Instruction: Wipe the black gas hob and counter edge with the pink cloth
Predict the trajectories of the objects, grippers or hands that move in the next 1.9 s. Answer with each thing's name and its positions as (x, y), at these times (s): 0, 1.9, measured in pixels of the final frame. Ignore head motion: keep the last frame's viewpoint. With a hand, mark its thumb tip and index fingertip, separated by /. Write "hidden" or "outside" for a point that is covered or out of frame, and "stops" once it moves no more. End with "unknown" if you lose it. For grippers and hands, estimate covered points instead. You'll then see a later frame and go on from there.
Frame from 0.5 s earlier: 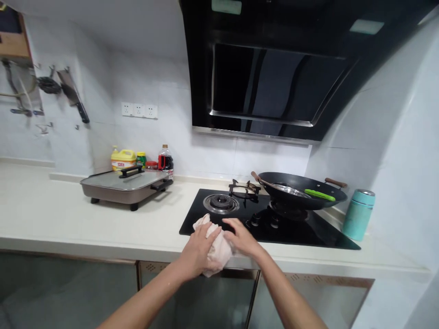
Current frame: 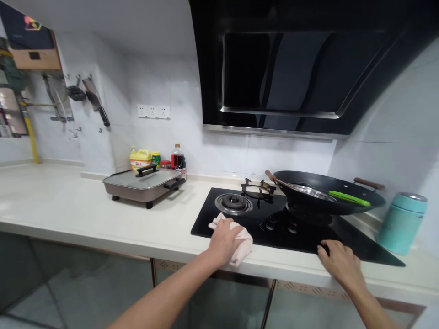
pink cloth: (235, 239) (226, 219)
left hand: (242, 238)/(243, 230) (214, 208)/(215, 203)

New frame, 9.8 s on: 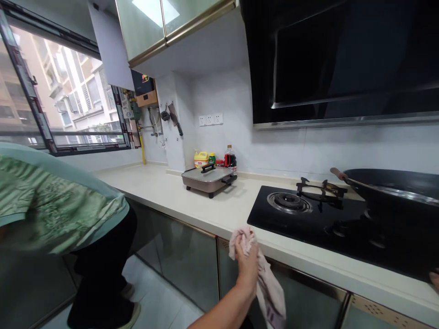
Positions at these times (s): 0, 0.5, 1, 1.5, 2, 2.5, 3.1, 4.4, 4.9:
pink cloth: (261, 272) (224, 245) (313, 297) (267, 205) (276, 232) (268, 232) (302, 243) (265, 239) (398, 292)
left hand: (261, 246)/(245, 231) (236, 228)/(228, 222) (311, 270)/(287, 257) (277, 205)/(259, 189) (277, 259)/(283, 237) (246, 238)/(246, 217) (235, 210)/(234, 211) (239, 211)/(236, 209) (239, 212)/(236, 210)

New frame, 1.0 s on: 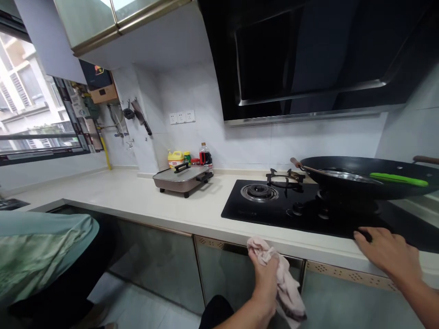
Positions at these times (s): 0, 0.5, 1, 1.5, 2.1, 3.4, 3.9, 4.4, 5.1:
pink cloth: (278, 274) (234, 199) (248, 223) (240, 224) (268, 229) (238, 231) (338, 254) (366, 256) (271, 244)
left hand: (275, 251)/(258, 244) (242, 198)/(227, 185) (248, 248)/(253, 227) (221, 234)/(220, 214) (210, 208)/(210, 209) stops
right hand: (358, 232)/(361, 230) (357, 231)/(359, 228) (350, 227)/(350, 226) (219, 229)/(225, 213) (260, 237)/(260, 222) (227, 237)/(220, 229) (345, 265)/(331, 235) (365, 260)/(355, 238) (275, 250)/(267, 229)

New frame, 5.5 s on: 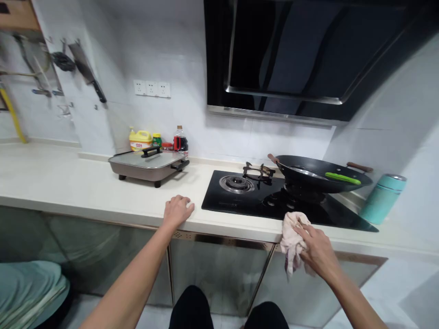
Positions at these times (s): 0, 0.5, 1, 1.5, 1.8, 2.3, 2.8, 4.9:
pink cloth: (294, 238) (257, 200) (247, 210) (220, 213) (269, 223) (237, 222) (246, 229) hidden
left hand: (191, 203)/(189, 202) (191, 205)/(190, 203) (193, 205)/(190, 202) (190, 203)/(189, 202) (191, 203)/(189, 202) (219, 208)/(219, 205) (215, 205)/(217, 205) (220, 207)/(220, 204)
right hand: (305, 248)/(293, 228) (261, 198)/(260, 186) (239, 200)/(244, 194) (220, 207)/(218, 197) (274, 218)/(270, 208) (233, 225)/(234, 217) (250, 240)/(244, 223) unknown

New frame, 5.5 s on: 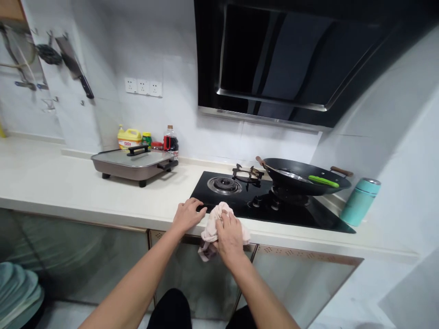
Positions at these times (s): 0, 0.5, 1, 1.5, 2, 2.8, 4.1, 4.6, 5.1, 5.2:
pink cloth: (219, 228) (280, 240) (279, 240) (226, 231) (225, 210) (251, 217) (242, 222) (196, 215) (168, 216) (181, 226)
left hand: (204, 209)/(204, 207) (203, 209)/(204, 207) (205, 210)/(204, 207) (204, 211)/(204, 209) (203, 209)/(204, 205) (263, 227)/(258, 212) (261, 238)/(254, 219) (196, 219)/(197, 204) (165, 215)/(165, 204) (177, 227)/(180, 213)
right hand: (216, 239)/(215, 221) (290, 244)/(281, 233) (282, 240)/(275, 231) (233, 220)/(224, 214) (223, 223)/(215, 208) (268, 211)/(263, 214) (261, 218)/(257, 220) (257, 220)/(257, 218) stops

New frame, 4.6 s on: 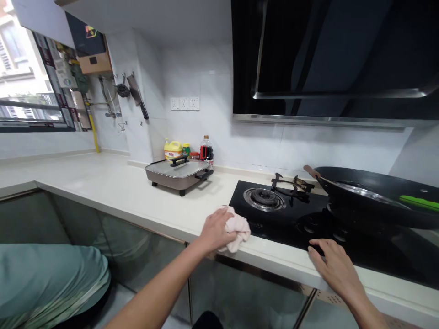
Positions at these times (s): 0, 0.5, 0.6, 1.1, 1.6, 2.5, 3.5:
pink cloth: (233, 229) (205, 227) (218, 240) (293, 272) (213, 248) (253, 261) (221, 219)
left hand: (234, 234)/(234, 216) (202, 226)/(202, 213) (215, 241)/(217, 225) (305, 301)/(309, 279) (210, 254)/(214, 246) (258, 281)/(260, 248) (230, 212)/(219, 201)

